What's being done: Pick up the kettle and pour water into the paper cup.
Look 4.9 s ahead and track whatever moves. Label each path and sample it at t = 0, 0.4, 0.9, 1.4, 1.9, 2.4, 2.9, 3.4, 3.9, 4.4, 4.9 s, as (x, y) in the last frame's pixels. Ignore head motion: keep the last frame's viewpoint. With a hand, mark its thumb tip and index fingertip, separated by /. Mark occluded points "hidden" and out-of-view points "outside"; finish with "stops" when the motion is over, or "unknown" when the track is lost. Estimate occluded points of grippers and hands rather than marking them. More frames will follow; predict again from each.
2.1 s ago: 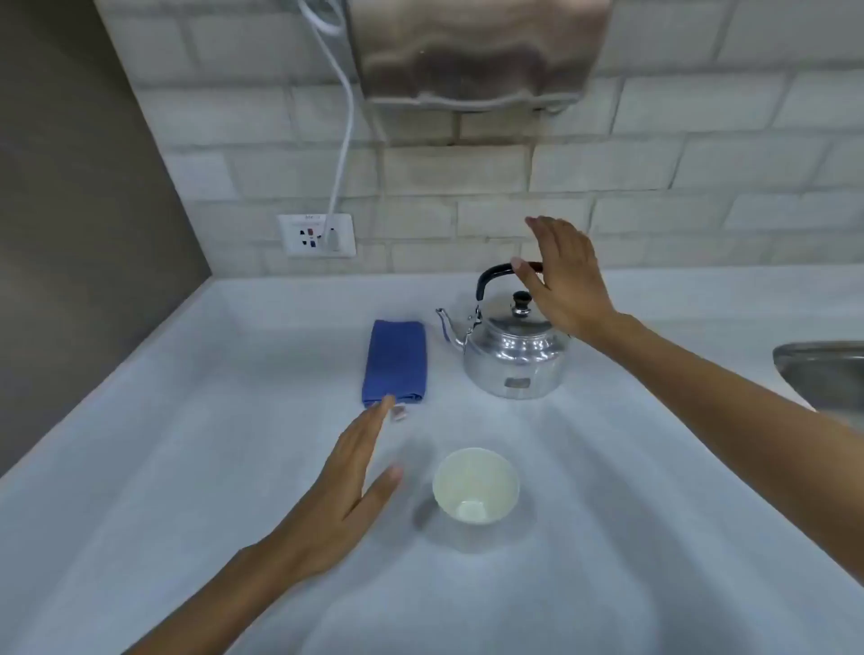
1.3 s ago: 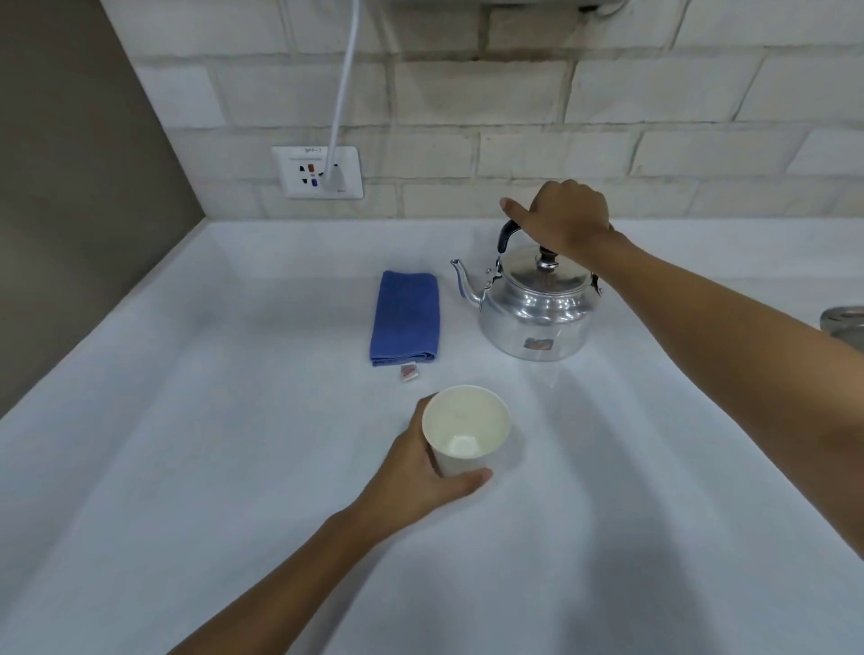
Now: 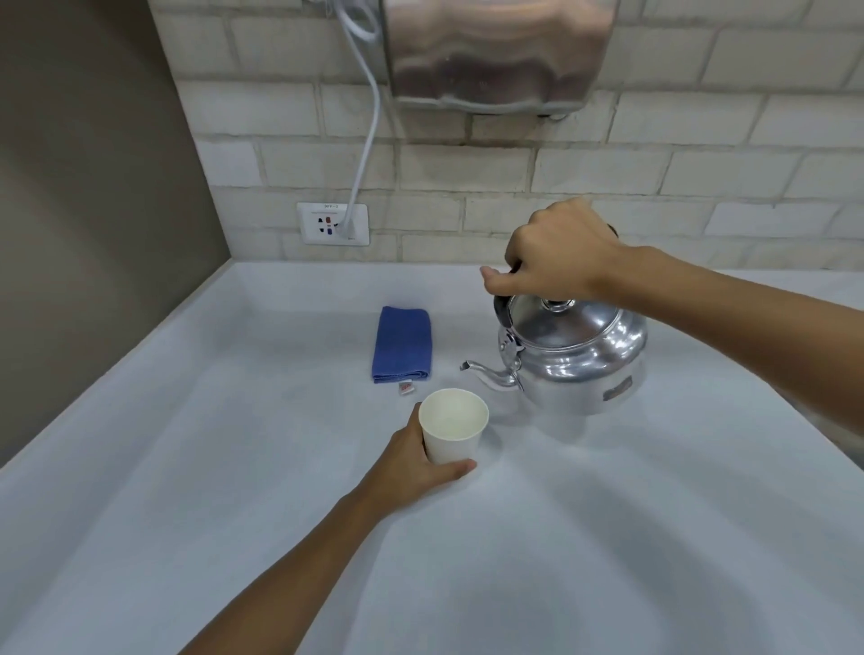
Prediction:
silver kettle with black handle: (575, 355) (579, 349) (584, 349) (593, 349) (598, 347) (608, 345) (618, 345) (620, 341) (621, 338) (625, 340) (617, 342)
right hand: (488, 267)/(552, 262) (474, 275)/(540, 263) (473, 277)/(540, 263) (482, 274)/(548, 260) (486, 276)/(552, 261) (494, 276)/(560, 261) (501, 274)/(568, 259) (500, 270)/(568, 254) stops

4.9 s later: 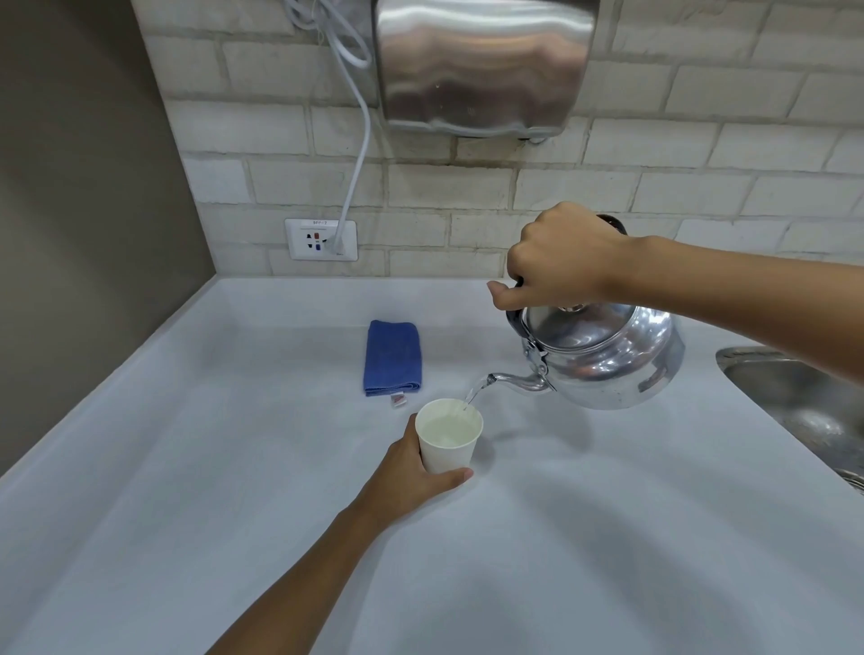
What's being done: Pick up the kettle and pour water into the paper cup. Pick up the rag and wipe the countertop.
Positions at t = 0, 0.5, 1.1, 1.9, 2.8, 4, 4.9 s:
silver kettle with black handle: (603, 348) (580, 369) (521, 346) (510, 342) stops
folded blue rag: (393, 358) (393, 358) (393, 358) (393, 358) (393, 359) (372, 463) (292, 507)
left hand: (473, 472)/(442, 411) (476, 472)/(446, 415) (476, 472)/(446, 414) (478, 484)/(450, 412) (413, 347)/(397, 327) (384, 455)/(383, 415) (309, 490)/(301, 450)
right hand: (491, 279)/(555, 265) (493, 293)/(553, 288) (506, 259)/(534, 281) (489, 287)/(496, 269) (504, 434)/(523, 400) (505, 441)/(520, 408) (505, 440)/(521, 409)

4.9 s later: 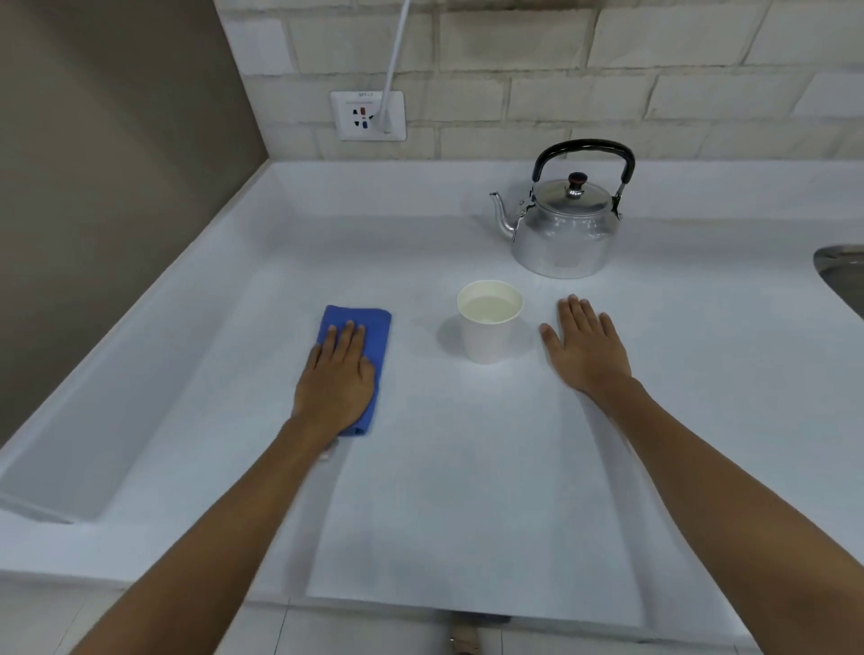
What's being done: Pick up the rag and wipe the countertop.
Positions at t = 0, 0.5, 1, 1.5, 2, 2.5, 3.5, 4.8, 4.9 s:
folded blue rag: (347, 369) (376, 429) (465, 440) (463, 440) (578, 470) (560, 353) (637, 334) (556, 420) (556, 420)
left hand: (361, 356)/(353, 323) (386, 413)/(385, 367) (499, 425)/(482, 376) (395, 357)/(379, 326) (394, 360)/(380, 326) (395, 361)/(380, 325) (397, 359)/(380, 323) (400, 355)/(393, 327) (435, 361)/(443, 338)
right hand: (547, 327)/(568, 299) (547, 328)/(566, 299) (550, 327)/(568, 301) (443, 402)/(456, 366) (557, 446)/(573, 394) (540, 339)/(548, 307) (622, 319)/(620, 290) (583, 350)/(584, 322) (607, 329)/(609, 305)

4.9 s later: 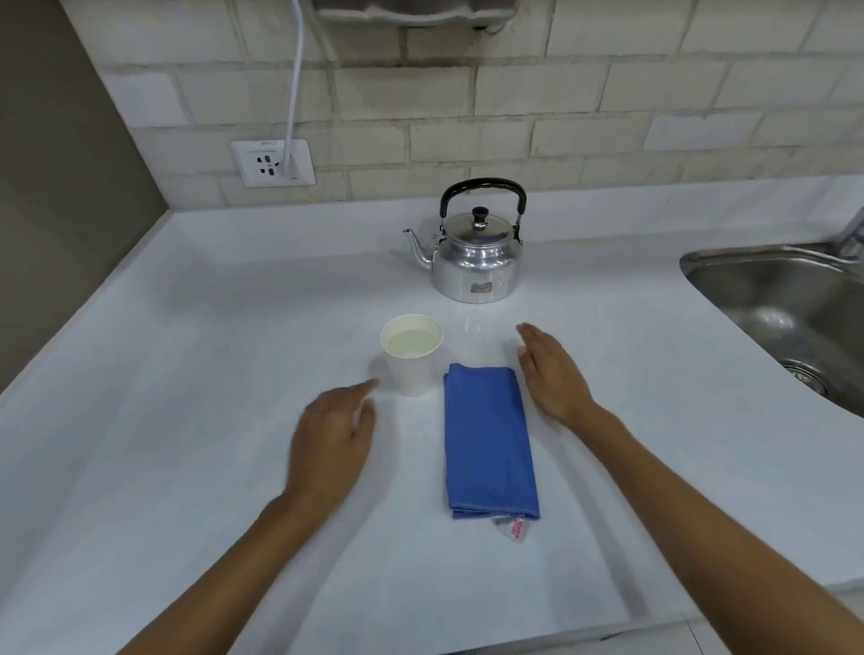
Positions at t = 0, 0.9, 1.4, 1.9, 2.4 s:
folded blue rag: (489, 440) (376, 507) (347, 375) (373, 339) (354, 289)
left hand: (365, 402)/(371, 377) (394, 495)/(389, 465) (368, 361)/(361, 332) (385, 332)/(395, 306) (368, 277)/(367, 259)

